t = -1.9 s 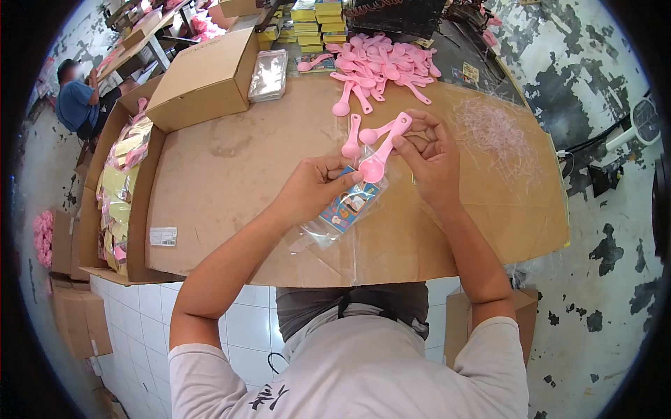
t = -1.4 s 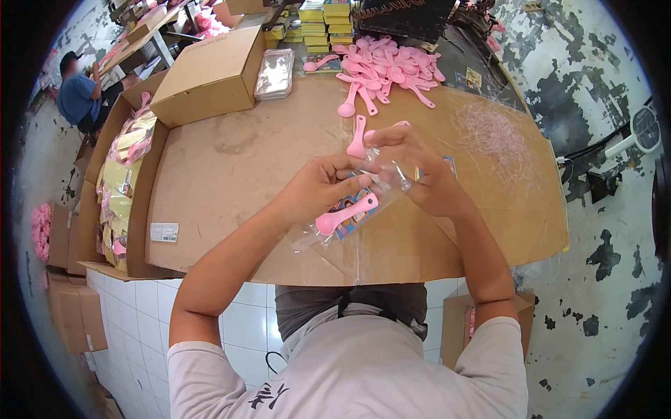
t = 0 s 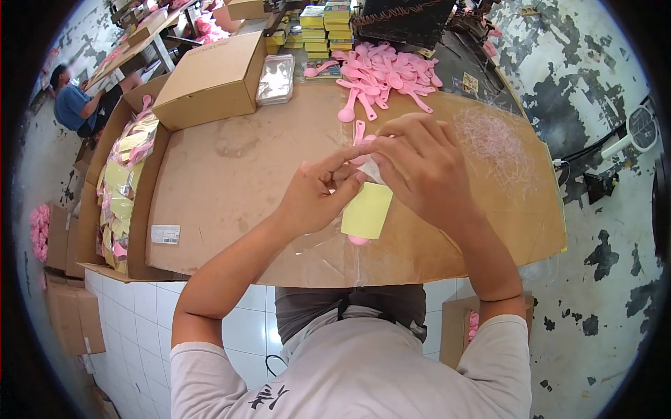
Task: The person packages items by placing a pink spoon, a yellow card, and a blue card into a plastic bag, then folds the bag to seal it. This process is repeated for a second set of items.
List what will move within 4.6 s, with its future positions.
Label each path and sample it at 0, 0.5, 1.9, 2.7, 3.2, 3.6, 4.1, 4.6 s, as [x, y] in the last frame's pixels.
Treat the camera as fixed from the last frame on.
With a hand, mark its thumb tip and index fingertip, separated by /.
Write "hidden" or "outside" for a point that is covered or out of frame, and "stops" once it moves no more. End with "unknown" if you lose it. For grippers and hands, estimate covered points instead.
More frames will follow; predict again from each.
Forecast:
pink plastic spoon: [362, 222] [359, 214] [372, 202] [377, 205] [377, 197] [140, 102] hidden hidden
blue picture card with yellow back: [367, 211] [364, 204] [374, 192] [378, 194] [377, 188] [128, 130] hidden hidden
clear plastic bag: [367, 205] [366, 199] [374, 195] [378, 198] [377, 191] [131, 124] hidden hidden
blue picture card with yellow back: [437, 174] [437, 174] [437, 174] [437, 174] [437, 174] [437, 174] [437, 173] [389, 184]
left hand: [361, 178]/[370, 151] [358, 179]/[365, 148] [361, 167]/[366, 160] [361, 171]/[368, 163] [366, 177]/[368, 168] [161, 162]/[169, 138] [342, 173]/[336, 164] [352, 176]/[351, 163]
right hand: [383, 159]/[386, 148] [425, 130]/[427, 134] [394, 169]/[389, 161] [400, 176]/[393, 168] [398, 188]/[389, 165] [438, 160]/[439, 144] [443, 165]/[442, 155] [404, 181]/[402, 174]

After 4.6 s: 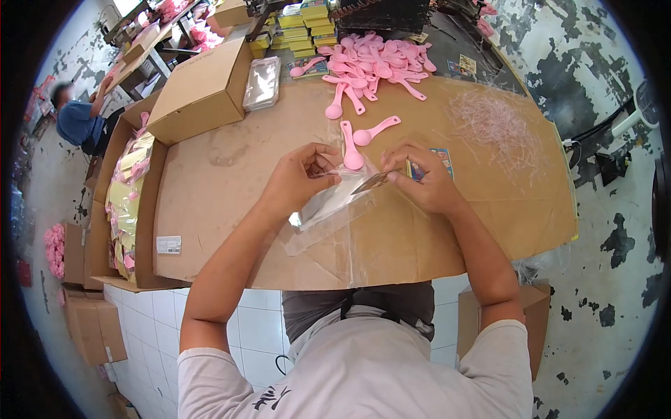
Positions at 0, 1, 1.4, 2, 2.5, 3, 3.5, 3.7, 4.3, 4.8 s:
pink plastic spoon: [375, 130] [375, 130] [375, 130] [375, 130] [375, 130] [375, 130] [375, 130] [375, 130] [372, 132] [384, 150]
blue picture card with yellow back: [374, 181] [388, 155] [385, 156] [388, 154] [381, 160] [382, 161] [357, 172] [348, 180] [309, 202] [311, 197]
clear plastic bag: [325, 196] [327, 199] [331, 203] [329, 204] [331, 204] [330, 205] [334, 206] [337, 208] [324, 203] [323, 199]
left hand: [338, 176]/[337, 162] [342, 172]/[340, 149] [343, 176]/[345, 159] [346, 178]/[347, 180] [348, 178]/[352, 178] [348, 177]/[350, 175] [350, 179]/[353, 173] [349, 178]/[353, 173] [341, 168]/[345, 166] [339, 165]/[342, 157]
right hand: [391, 177]/[388, 169] [399, 152]/[397, 136] [398, 155]/[397, 137] [402, 152]/[403, 135] [396, 158]/[395, 142] [397, 161]/[396, 145] [382, 173]/[378, 149] [379, 175]/[375, 160] [389, 139]/[377, 125] [403, 145]/[397, 144]

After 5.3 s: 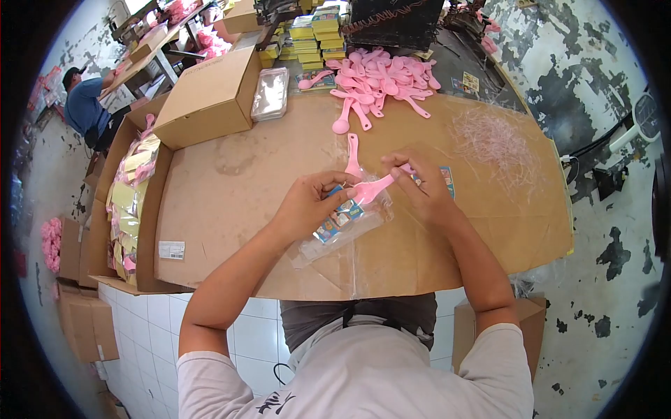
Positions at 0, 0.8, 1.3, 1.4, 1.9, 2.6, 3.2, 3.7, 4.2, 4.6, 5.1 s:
pink plastic spoon: [381, 184] [373, 217] [371, 225] [363, 229] [351, 238] [361, 224] [361, 229] [360, 232] [361, 230] [366, 226] [406, 162]
blue picture card with yellow back: [337, 215] [351, 231] [377, 219] [370, 227] [357, 234] [368, 225] [365, 227] [362, 229] [361, 229] [366, 222] [367, 216]
clear plastic bag: [333, 219] [352, 228] [366, 212] [367, 219] [357, 227] [367, 220] [364, 224] [361, 226] [362, 226] [366, 219] [364, 221]
left hand: [354, 193]/[357, 185] [360, 206]/[370, 187] [367, 216]/[372, 176] [361, 209]/[368, 179] [357, 204]/[364, 179] [362, 213]/[369, 190] [365, 218]/[366, 199] [367, 217]/[363, 204] [362, 211]/[366, 196] [364, 216]/[368, 196] [363, 213]/[370, 191]
right hand: [393, 174]/[384, 160] [380, 202]/[376, 196] [393, 184]/[392, 176] [387, 178]/[387, 169] [379, 180]/[373, 152] [392, 190]/[383, 180] [396, 184]/[384, 193] [380, 206]/[378, 200] [392, 200]/[394, 193] [383, 206]/[383, 198] [435, 134]/[432, 129]

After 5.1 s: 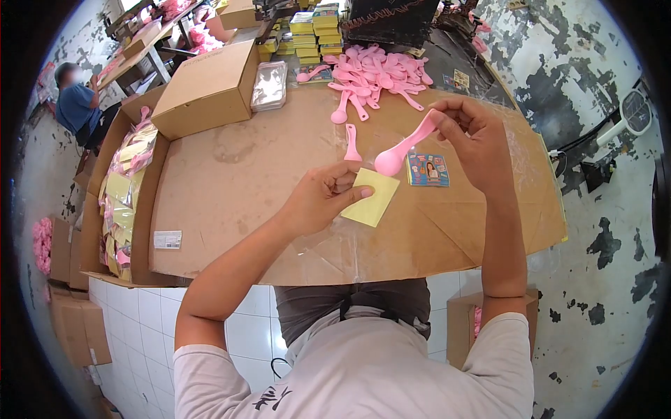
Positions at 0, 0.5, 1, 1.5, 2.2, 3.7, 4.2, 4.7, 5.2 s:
pink plastic spoon: [408, 144] [388, 163] [374, 192] [360, 202] [357, 205] [367, 186] [369, 187] [367, 184] hidden
blue picture card with yellow back: [370, 197] [365, 216] [364, 210] [354, 219] [353, 223] [367, 200] [369, 202] [368, 198] [147, 121]
clear plastic bag: [367, 201] [369, 205] [367, 200] [359, 205] [357, 204] [367, 193] [369, 196] [368, 191] [146, 127]
left hand: [367, 193]/[372, 173] [368, 191]/[375, 170] [368, 190]/[374, 165] [363, 184]/[368, 154] [358, 183]/[362, 159] [351, 167]/[360, 158] [348, 170]/[357, 165] [357, 166]/[360, 155] [162, 166]/[174, 146]
right hand: [436, 117]/[432, 113] [403, 141]/[407, 135] [395, 155]/[390, 141] [381, 164]/[377, 144] [422, 136]/[423, 134] [384, 169]/[378, 164] [390, 169]/[380, 170] [382, 185]/[370, 159] [438, 157]/[436, 140]

